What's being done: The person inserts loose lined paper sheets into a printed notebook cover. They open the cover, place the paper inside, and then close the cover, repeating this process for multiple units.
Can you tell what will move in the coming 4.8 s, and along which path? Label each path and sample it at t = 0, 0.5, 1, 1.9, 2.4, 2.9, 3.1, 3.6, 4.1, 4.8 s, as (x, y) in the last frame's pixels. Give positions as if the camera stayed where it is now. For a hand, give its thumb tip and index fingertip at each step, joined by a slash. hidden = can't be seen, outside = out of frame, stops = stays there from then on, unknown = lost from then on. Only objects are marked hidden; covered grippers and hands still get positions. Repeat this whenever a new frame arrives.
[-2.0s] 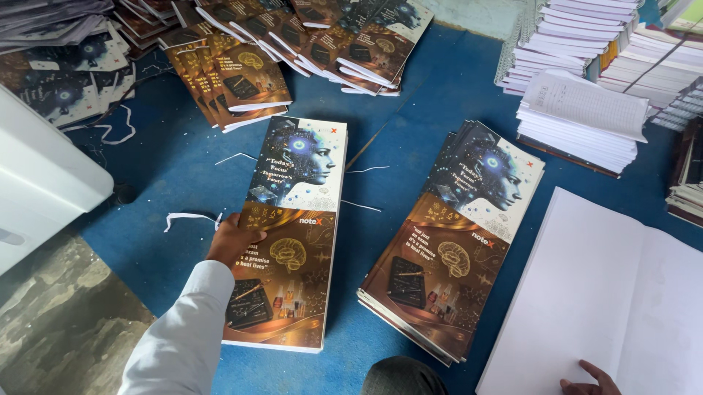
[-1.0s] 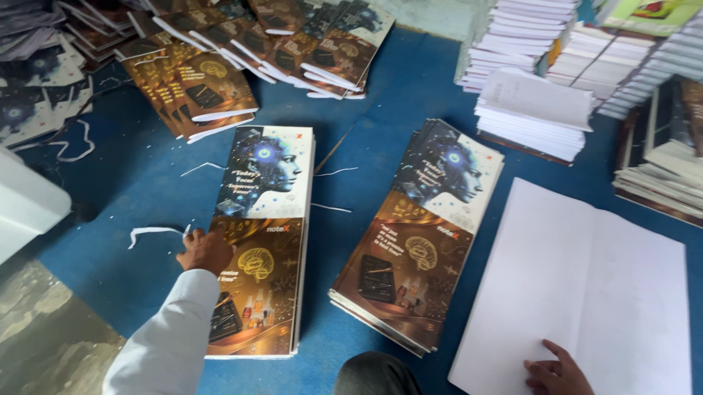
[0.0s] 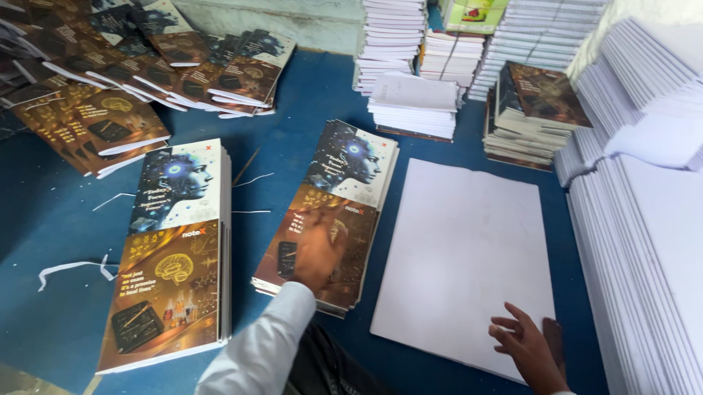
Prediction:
left hand: (344, 234)/(338, 208) (401, 293)/(402, 278) (395, 297)/(385, 288) (420, 297)/(416, 300) (424, 298)/(418, 301) (423, 298)/(415, 301) (417, 303)/(403, 287) (444, 324)/(445, 294) (438, 306)/(437, 286) (444, 287)/(432, 285)
right hand: (493, 323)/(508, 308) (477, 341)/(493, 317) (461, 355)/(471, 326) (429, 345)/(433, 327) (433, 336)/(429, 329) (450, 329)/(449, 329) (460, 324)/(455, 326) (464, 321)/(459, 317) (464, 319)/(462, 330) (465, 316)/(459, 324)

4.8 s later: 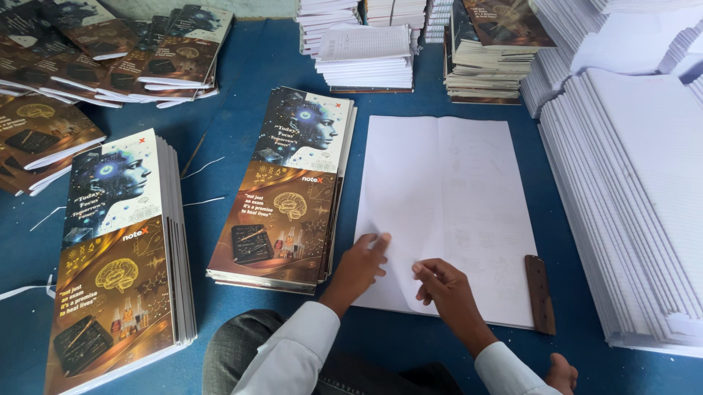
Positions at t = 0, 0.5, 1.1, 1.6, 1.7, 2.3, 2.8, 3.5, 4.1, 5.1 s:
white index sheet: (442, 212) (436, 210) (438, 207) (434, 206) (433, 207) (440, 208) (433, 205) (427, 213) (442, 214) (449, 208)
folded bundle of lined paper: (657, 181) (657, 181) (657, 181) (657, 181) (657, 181) (657, 181) (657, 181) (682, 174) (672, 180) (689, 187)
flat brown wooden stick: (539, 294) (539, 294) (537, 285) (537, 281) (537, 280) (549, 285) (561, 290) stops
left hand: (389, 239)/(383, 240) (368, 253)/(363, 244) (356, 240)/(355, 231) (353, 237)/(356, 230) (354, 236)/(357, 229) (361, 248)/(352, 222) (368, 245)/(372, 211) (380, 252)/(396, 213) (376, 250)/(411, 218) (377, 238)/(424, 230)
right hand: (416, 265)/(413, 275) (462, 263)/(470, 253) (531, 288)/(543, 274) (522, 272)/(543, 272) (520, 273)/(542, 273) (519, 255)/(534, 250) (643, 221)/(680, 201) (653, 238)/(685, 230) outside (690, 213)/outside

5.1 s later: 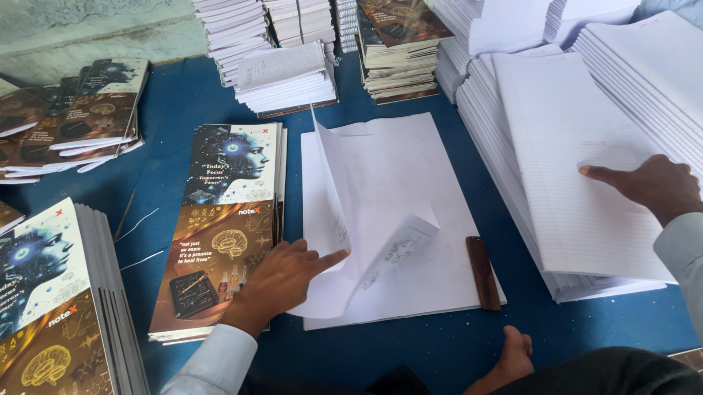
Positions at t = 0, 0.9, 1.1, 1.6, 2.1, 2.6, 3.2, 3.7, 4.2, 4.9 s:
white index sheet: (362, 222) (358, 223) (357, 225) (349, 228) (351, 230) (356, 244) (346, 242) (347, 245) (353, 241) (385, 239)
folded bundle of lined paper: (573, 156) (569, 163) (557, 155) (499, 109) (461, 119) (405, 219) (397, 233) (397, 233) (403, 233) (417, 221)
left hand: (300, 267)/(344, 248) (296, 265)/(333, 244) (308, 271)/(342, 253) (338, 289)/(367, 272) (339, 299)/(376, 279) (306, 290)/(324, 249) (328, 286)/(326, 244) (311, 255)/(312, 250) (346, 252)/(342, 241) (374, 271)/(371, 249)
right hand: (585, 177)/(641, 192) (600, 164)/(613, 173) (595, 154)/(601, 158) (538, 101)/(537, 98) (487, 119)/(485, 112) (428, 212)/(428, 212) (419, 231)/(421, 228) (423, 234)/(426, 230) (430, 245)/(434, 240) (421, 239)/(424, 231)

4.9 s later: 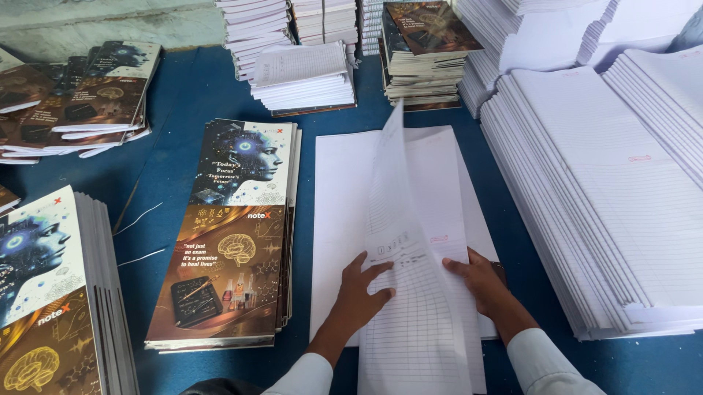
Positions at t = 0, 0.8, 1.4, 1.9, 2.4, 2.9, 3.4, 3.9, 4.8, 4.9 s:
white index sheet: (406, 258) (395, 236) (376, 236) (385, 233) (388, 232) (387, 232) (387, 231) (386, 230) (385, 226) (385, 224)
folded bundle of lined paper: (445, 244) (433, 227) (423, 214) (436, 210) hidden hidden hidden hidden hidden hidden
left hand: (393, 292)/(390, 268) (348, 238)/(351, 233) (341, 233)/(352, 227) (338, 231)/(348, 222) (337, 230)/(346, 221) (336, 229)/(346, 221) (335, 228)/(346, 220) (334, 227)/(345, 218) (338, 224)/(346, 218) (339, 223)/(347, 215)
right hand: (445, 261)/(447, 252) (434, 259)/(425, 247) (429, 262)/(423, 254) (435, 262)/(423, 253) (435, 263)/(423, 255) (435, 264)/(423, 255) (434, 266)/(423, 255) (437, 265)/(424, 257) (426, 263)/(419, 255) (426, 262)/(416, 256)

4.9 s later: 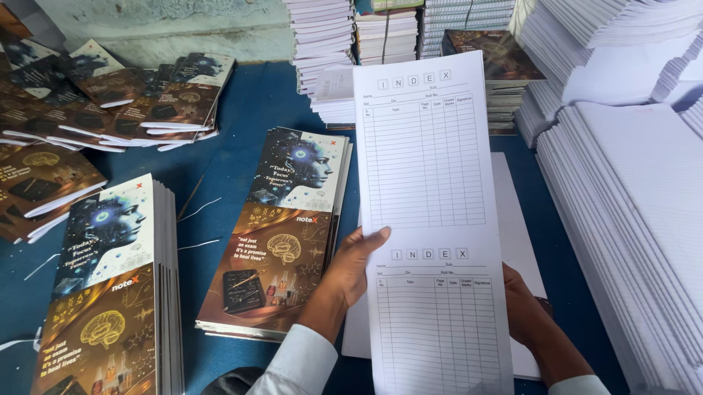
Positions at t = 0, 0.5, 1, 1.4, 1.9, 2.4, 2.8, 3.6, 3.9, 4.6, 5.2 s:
white index sheet: (432, 238) (449, 226) (493, 237) (477, 231) (443, 226) (461, 230) (461, 238) (480, 244) (480, 245) (480, 244) (485, 240)
printed noteX notebook cover: (285, 219) (285, 219) (285, 219) (285, 219) (285, 219) (285, 219) (285, 219) (285, 219) (286, 217) (341, 219) (428, 217)
left hand: (391, 231)/(396, 225) (415, 220)/(416, 213) (439, 236)/(442, 223) (429, 226)/(431, 215) (407, 221)/(409, 213) (423, 228)/(424, 220) (422, 230)/(423, 223) (333, 278)/(302, 260) (323, 267)/(311, 273) (341, 234)/(337, 237) (421, 272)/(415, 267)
right hand: (469, 280)/(459, 274) (467, 278)/(454, 274) (560, 233)/(530, 220) (563, 239)/(505, 227) (483, 267)/(476, 266) (493, 251)/(492, 240) (498, 254)/(492, 247) (510, 259)/(504, 255) (508, 260)/(504, 256) (509, 260)/(503, 256) (519, 256)/(515, 251)

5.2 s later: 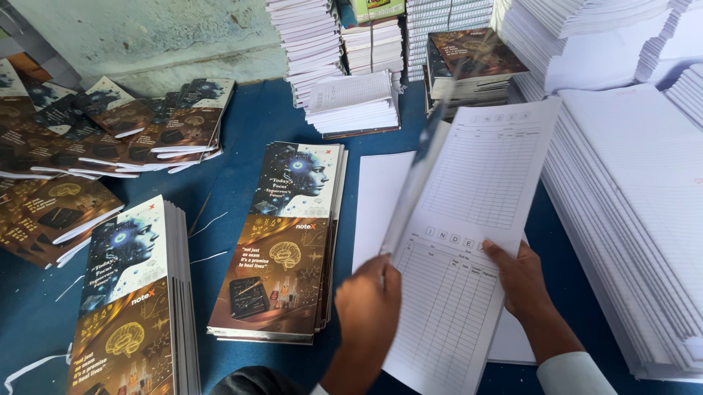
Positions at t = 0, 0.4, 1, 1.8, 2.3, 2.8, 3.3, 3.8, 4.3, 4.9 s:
white index sheet: (456, 230) (509, 269) (495, 289) hidden hidden hidden hidden hidden hidden hidden
printed noteX notebook cover: (404, 214) (452, 230) (439, 233) (434, 239) (435, 240) (429, 237) (426, 238) (422, 238) (424, 239) (406, 230)
left hand: (387, 264)/(384, 260) (457, 336)/(443, 317) (371, 237)/(373, 240) (375, 230)/(380, 223) (364, 226)/(375, 225) (359, 223)/(368, 221) (358, 228)/(373, 227) (360, 229)/(380, 232) (373, 237)/(377, 242) (362, 225)/(361, 220)
right hand: (486, 243)/(485, 238) (500, 239)/(495, 233) (493, 238)/(486, 232) (482, 254)/(473, 246) (480, 251)/(470, 243) (477, 259)/(466, 255) (473, 261)/(466, 259) (472, 257)/(463, 257) (478, 250)/(464, 256) (454, 270)/(445, 266)

